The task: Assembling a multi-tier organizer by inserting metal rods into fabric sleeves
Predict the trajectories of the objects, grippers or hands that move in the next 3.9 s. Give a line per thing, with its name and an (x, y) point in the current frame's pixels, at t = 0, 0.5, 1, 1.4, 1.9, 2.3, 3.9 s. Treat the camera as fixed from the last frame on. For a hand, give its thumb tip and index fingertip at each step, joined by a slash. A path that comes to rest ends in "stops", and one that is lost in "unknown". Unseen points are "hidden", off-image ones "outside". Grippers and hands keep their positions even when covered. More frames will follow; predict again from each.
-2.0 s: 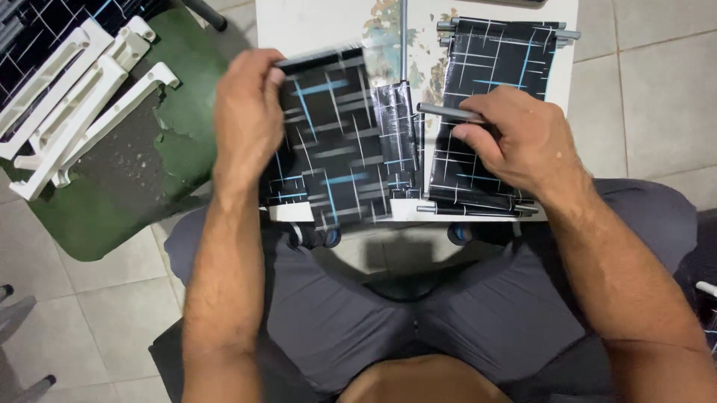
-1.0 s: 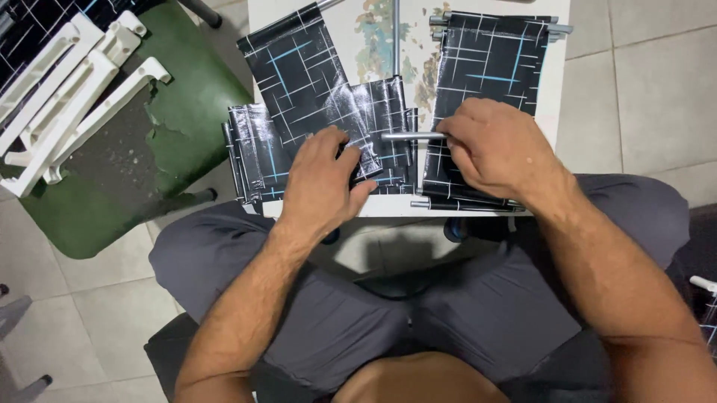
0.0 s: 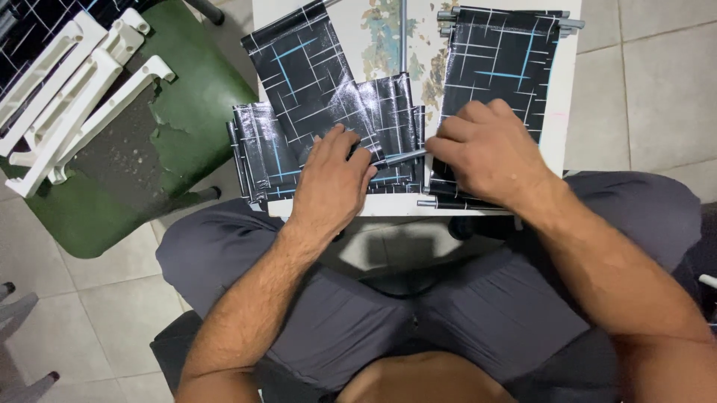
black patterned fabric sleeve: (311, 90) (319, 87) (329, 91) (320, 65) (377, 94) (466, 124) (472, 102)
gray metal rod: (426, 152) (386, 145) (344, 162) (316, 85) (369, 152) (466, 225) (482, 181)
left hand: (375, 167)/(362, 160) (361, 159)/(353, 153) (378, 162)/(369, 152) (303, 124)/(294, 105) (335, 173)/(333, 153) (435, 214)/(437, 217) (43, 47)/(47, 39)
right hand: (444, 151)/(438, 152) (403, 145)/(397, 133) (403, 156)/(379, 138) (424, 125)/(427, 90) (465, 82)/(403, 76) (489, 67)/(506, 43) unknown

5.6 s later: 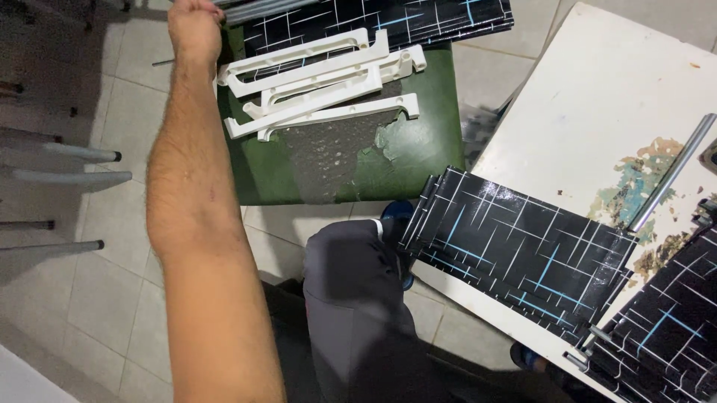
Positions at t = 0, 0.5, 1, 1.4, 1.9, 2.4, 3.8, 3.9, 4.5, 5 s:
black patterned fabric sleeve: (527, 252) (527, 252) (527, 252) (527, 252) (527, 252) (527, 252) (494, 227) (497, 234) (557, 300) (580, 311)
bunch of gray metal rods: (252, 11) (279, 14) (263, 5) (265, 7) (270, 7) (374, 107) outside outside (667, 312) (715, 308)
left hand: (210, 26)/(214, 12) (260, 31)/(256, 16) (261, 31)/(257, 0) (252, 28)/(253, 2) (260, 38)/(253, 14) (361, 107)/(369, 93) (613, 285)/(623, 282) (619, 287)/(621, 280) (642, 302)/(649, 281) (657, 316)/(651, 268)

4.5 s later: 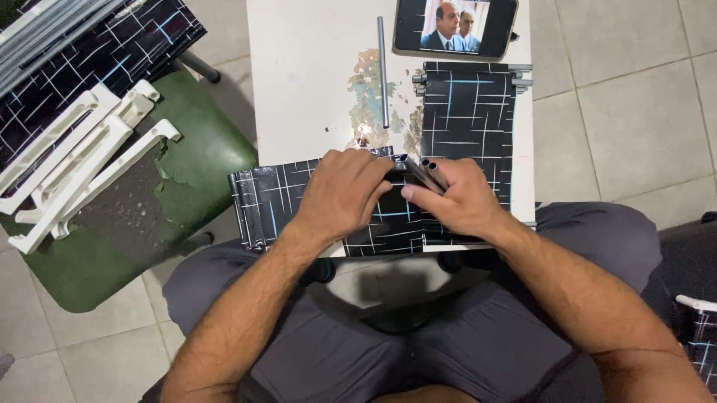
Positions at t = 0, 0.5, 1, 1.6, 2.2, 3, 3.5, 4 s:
black patterned fabric sleeve: (379, 215) (388, 213) (384, 215) (370, 216) (360, 214) (367, 203) (328, 166) (326, 164)
bunch of gray metal rods: (428, 177) (453, 154) (456, 171) (434, 186) (438, 160) (458, 135) (468, 128) (442, 156)
left hand: (389, 182)/(393, 164) (396, 186)/(386, 155) (392, 197)/(387, 170) (404, 190)/(397, 175) (376, 170)/(376, 166) (336, 151)/(340, 144) (315, 158)/(302, 126) (369, 245)/(364, 223)
right hand: (406, 190)/(434, 199) (449, 171)/(456, 167) (439, 178)/(437, 169) (432, 185)/(427, 179) (464, 159)/(452, 156) (444, 150)/(448, 146) (468, 148)/(464, 122) (447, 167)/(440, 152)

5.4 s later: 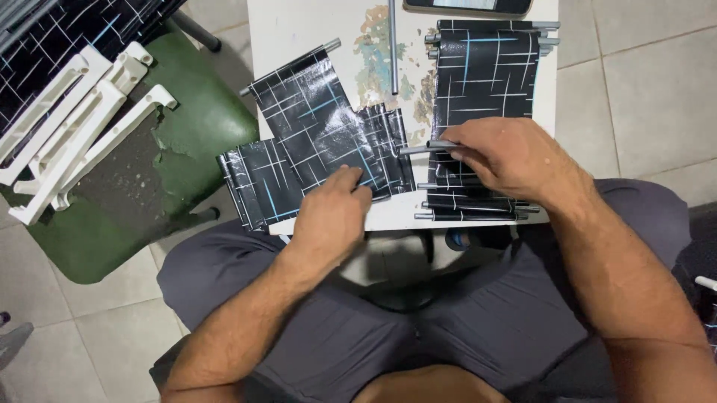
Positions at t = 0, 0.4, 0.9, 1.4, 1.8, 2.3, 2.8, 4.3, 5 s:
black patterned fabric sleeve: (320, 132) (313, 131) (311, 130) (326, 130) (321, 125) (329, 121) (338, 113) (350, 130) (433, 210)
bunch of gray metal rods: (446, 147) (430, 174) (425, 174) (425, 174) (424, 160) (426, 178) (433, 156) (503, 94) (557, 163)
left hand: (365, 200)/(361, 201) (362, 200)/(356, 198) (362, 199)/(356, 197) (372, 202)/(365, 195) (367, 193)/(359, 187) (380, 193)/(375, 187) (350, 177)/(344, 164) (286, 83)/(276, 80) (374, 178)/(361, 163)
right hand: (453, 152)/(442, 142) (434, 177)/(425, 170) (431, 178)/(422, 170) (408, 186)/(397, 179) (431, 158)/(420, 152) (413, 186)/(403, 183) (434, 160)/(426, 153) (504, 103)/(500, 102) (493, 177)/(500, 127)

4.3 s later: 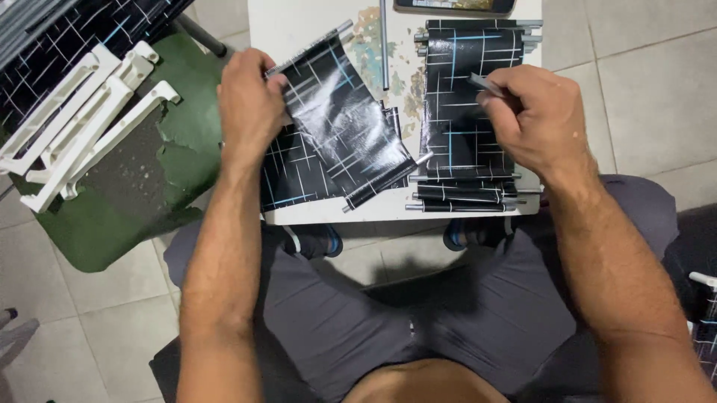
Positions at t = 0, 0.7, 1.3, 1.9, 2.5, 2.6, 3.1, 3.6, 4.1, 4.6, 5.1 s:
black patterned fabric sleeve: (342, 118) (404, 173) (486, 91) (468, 96) (464, 92) stops
black patterned fabric sleeve: (297, 168) (297, 168) (297, 168) (297, 168) (333, 181) (341, 186) (377, 175) (387, 175) (380, 175) (381, 176) (373, 188)
bunch of gray metal rods: (488, 86) (533, 144) (647, 50) (578, 14) (499, 68) (491, 68) (424, 156) (431, 151) (429, 135) (430, 140) (407, 154)
left hand: (285, 78)/(275, 75) (364, 163)/(351, 149) (414, 197)/(398, 203) (396, 165)/(392, 145) (374, 133)/(379, 138) (364, 129)/(373, 131) (399, 167)/(396, 132) (398, 161)/(399, 122) (395, 167)/(395, 125) (395, 169)/(398, 130) (399, 163)/(402, 148)
right hand: (489, 94)/(486, 94) (477, 163)/(482, 114) (596, 31)/(594, 37) (545, 20)/(569, 20) (476, 87)/(493, 72) (474, 94)/(489, 75) (410, 160)/(415, 159) (415, 158)/(419, 146) (440, 136)/(432, 134) (439, 138)/(433, 139) (419, 156)/(412, 154)

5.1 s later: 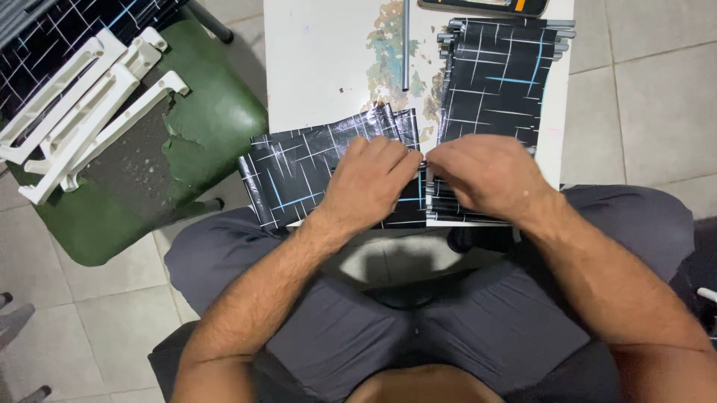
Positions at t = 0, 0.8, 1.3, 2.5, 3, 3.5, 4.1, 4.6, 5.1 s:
black patterned fabric sleeve: (394, 201) (397, 179) (367, 147) (347, 111) (347, 111) (337, 101) stops
bunch of gray metal rods: (428, 163) (414, 130) (349, 63) (315, 34) stops
gray metal rod: (406, 40) (406, 40) (406, 40) (380, 31) (497, 139) (472, 113) (454, 149) (455, 150) (429, 150)
left hand: (416, 170)/(419, 154) (373, 137)/(387, 122) (306, 83)/(311, 78) (354, 62)/(358, 68) (422, 176)/(420, 159) (404, 180)/(400, 157) (386, 160)/(380, 164) (386, 160)/(381, 161) (396, 167)/(390, 161)
right hand: (437, 163)/(431, 161) (467, 132)/(457, 124) (471, 122)/(472, 88) (463, 140)/(463, 111) (463, 150)/(454, 144) (468, 118)/(459, 108) (461, 154)/(451, 144) (460, 156)/(451, 147) (445, 148)/(436, 145)

